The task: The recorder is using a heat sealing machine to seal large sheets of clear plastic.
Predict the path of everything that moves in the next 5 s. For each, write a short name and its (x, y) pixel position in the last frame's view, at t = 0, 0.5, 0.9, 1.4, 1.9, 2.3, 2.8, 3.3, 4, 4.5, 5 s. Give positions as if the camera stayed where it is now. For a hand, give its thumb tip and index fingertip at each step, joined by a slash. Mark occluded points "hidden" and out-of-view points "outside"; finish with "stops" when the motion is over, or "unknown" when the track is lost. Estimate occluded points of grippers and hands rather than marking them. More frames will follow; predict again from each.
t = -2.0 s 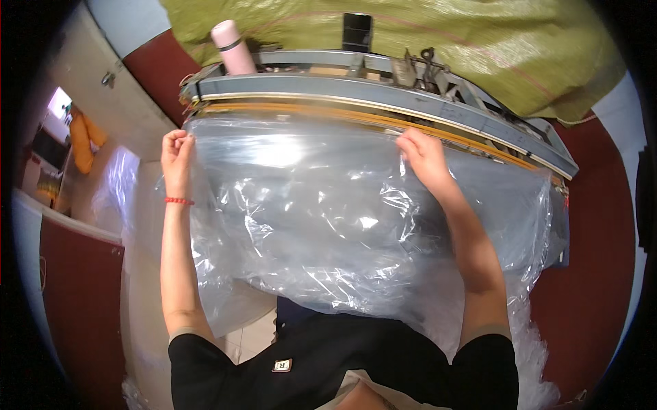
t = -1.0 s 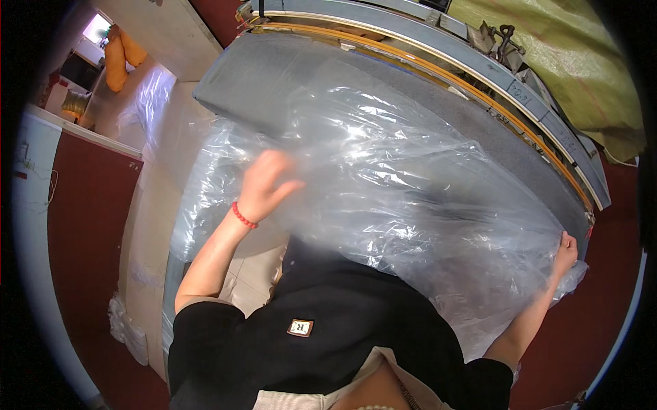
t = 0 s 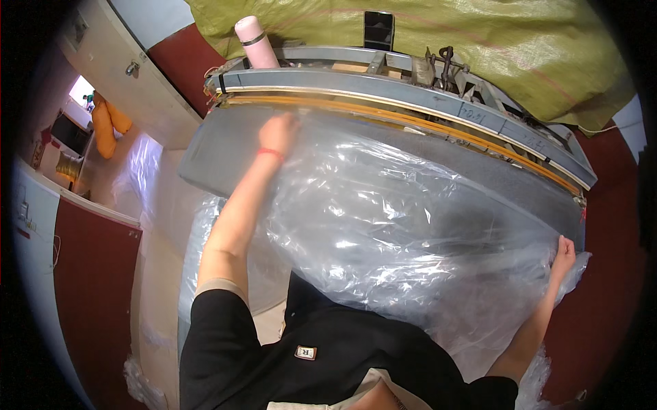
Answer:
clear plastic sheet: (395, 225) (408, 226) (422, 224) (421, 218) (413, 219) (395, 239) (389, 252) (438, 256) (363, 202) (407, 218) (415, 242)
left hand: (300, 123)/(293, 122) (289, 109)/(291, 114) (283, 102)/(282, 107) (275, 98)/(273, 104) (279, 117)/(267, 111) (315, 136)/(322, 138) (351, 191)/(372, 187) (317, 265)/(314, 260) (230, 149)/(219, 137) (226, 116)/(219, 112) (420, 299)/(424, 282)
right hand: (562, 237)/(561, 242) (564, 220)/(562, 223) (564, 194)/(563, 198) (559, 181)/(560, 182) (560, 186)/(556, 194) (524, 299)/(524, 308) (392, 159)/(390, 134) (571, 140)/(564, 134) (578, 227)/(577, 232) (583, 239)/(581, 248) (575, 229)/(574, 235)

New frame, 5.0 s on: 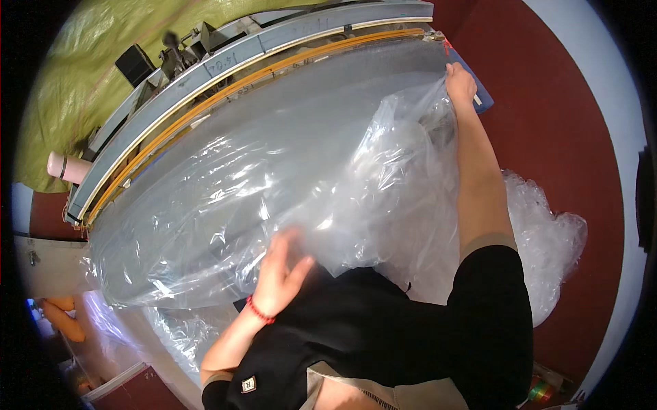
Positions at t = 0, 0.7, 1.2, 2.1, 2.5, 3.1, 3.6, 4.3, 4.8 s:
clear plastic sheet: (303, 195) (317, 194) (295, 203) (247, 225) (186, 254) (232, 225) (245, 216) (254, 220) (273, 182)
left hand: (308, 256)/(301, 238) (315, 219)/(309, 214) (215, 274)/(212, 257) (138, 324)/(126, 302) unknown

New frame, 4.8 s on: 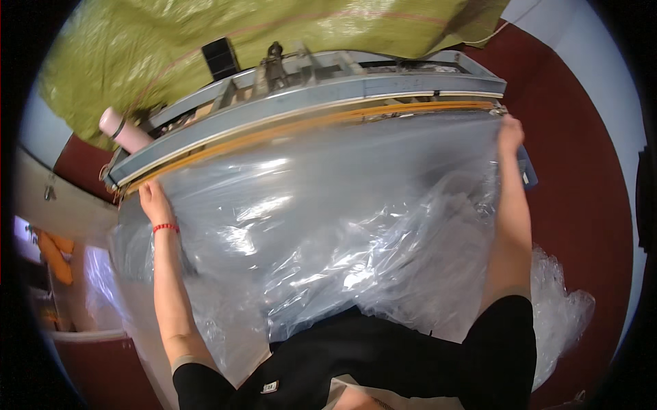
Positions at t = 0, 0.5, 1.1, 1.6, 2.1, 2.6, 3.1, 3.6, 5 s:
clear plastic sheet: (339, 220) (330, 206) (301, 227) (290, 243) (342, 240) (350, 243) (367, 238) (323, 257) (328, 238)
left hand: (149, 183)/(154, 186) (153, 174)/(155, 182) (143, 196)/(141, 197) (182, 252)/(173, 240) (182, 247)/(167, 231) (253, 308)/(260, 301) (317, 311)/(307, 290) (173, 249)/(173, 243) (185, 200)/(187, 203)
right hand: (504, 114)/(503, 119) (477, 103)/(480, 108) (428, 76)/(433, 74) (408, 133)/(412, 136) (493, 143)/(501, 149) (495, 142)/(502, 148) (496, 142)/(502, 148) (496, 142)/(502, 148) (527, 155)/(526, 158)

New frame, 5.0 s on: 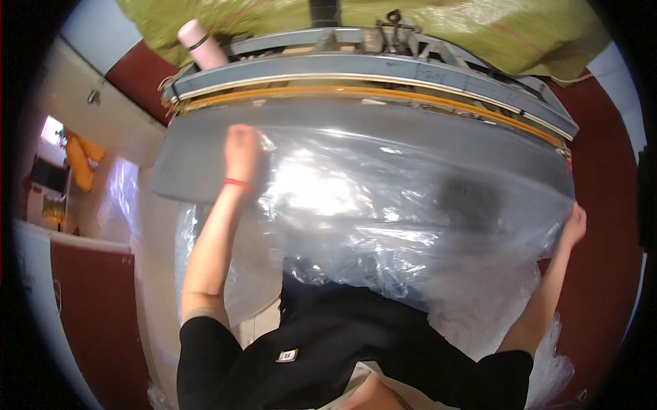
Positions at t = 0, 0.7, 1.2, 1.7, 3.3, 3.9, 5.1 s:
clear plastic sheet: (385, 210) (386, 181) (383, 192) (433, 232) (479, 300) (493, 325) hidden
left hand: (249, 129)/(250, 132) (215, 101)/(216, 104) (223, 112)/(222, 111) (333, 254)/(332, 242) (289, 237)/(290, 231) (268, 235)/(270, 229) (151, 270)/(152, 270)
right hand: (575, 203)/(573, 206) (540, 130)/(540, 135) (580, 181)/(582, 176) (481, 315)/(480, 311) (457, 257)/(458, 252) unknown

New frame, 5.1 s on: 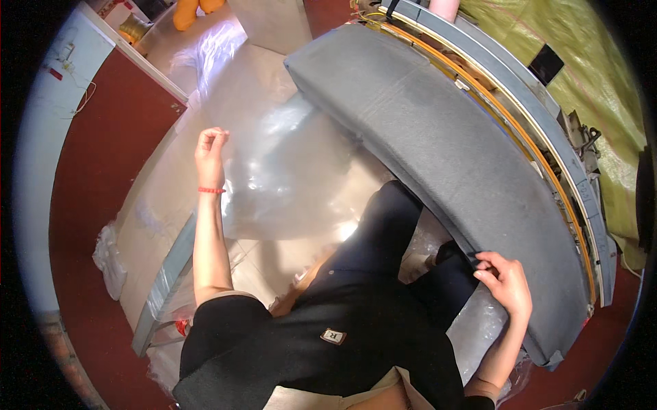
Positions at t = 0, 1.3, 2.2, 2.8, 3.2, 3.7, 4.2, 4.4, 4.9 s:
clear plastic sheet: (277, 164) (266, 178) (419, 263) (451, 172) (459, 193) (501, 233) (489, 221) (483, 214) (372, 165)
left hand: (222, 135)/(222, 136) (216, 86)/(226, 70) (411, 223)/(418, 211) (351, 16)/(348, 3) (380, 65)/(378, 49) (382, 62)/(380, 45) (333, 40)/(335, 28) (316, 36)/(315, 27) (258, 167)/(252, 153)
right hand: (481, 274)/(485, 259) (457, 264)/(458, 248) (568, 376)/(571, 372) (557, 335)/(556, 333) (550, 347)/(555, 339) (557, 305)/(565, 302) (555, 322)/(563, 322) (555, 309)/(566, 309) (582, 283)/(587, 282)

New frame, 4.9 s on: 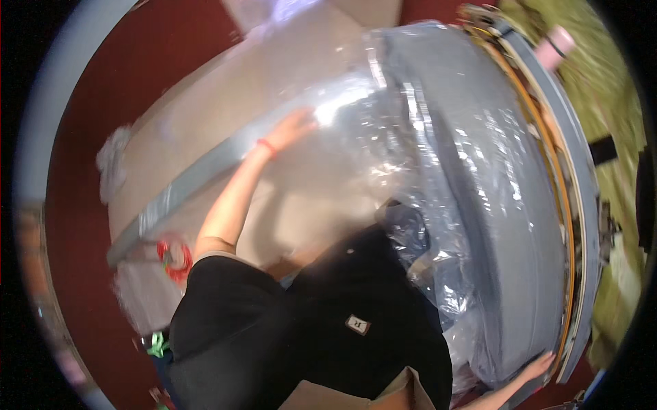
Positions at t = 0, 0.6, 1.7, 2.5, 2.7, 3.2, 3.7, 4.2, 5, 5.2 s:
clear plastic sheet: (421, 164) (358, 157) (486, 267) (492, 309) (498, 310) (495, 309) (501, 302) (502, 303) (503, 310) (504, 310)
left hand: (307, 122)/(306, 107) (179, 196)/(175, 202) (597, 109)/(612, 122) (519, 155)/(511, 156) (516, 155)/(509, 156) (520, 158)/(511, 159) (513, 173)/(508, 169) (518, 190)/(515, 185) (511, 209)/(506, 209) (509, 219)/(508, 218)
right hand: (551, 350)/(555, 351) (571, 315)/(580, 313) (504, 296)/(511, 285) (499, 395)/(495, 396) (486, 398)/(483, 398) (512, 375)/(510, 380) (538, 361)/(535, 366) (536, 361)/(535, 364) (541, 365)/(539, 364) (543, 364)/(540, 363)

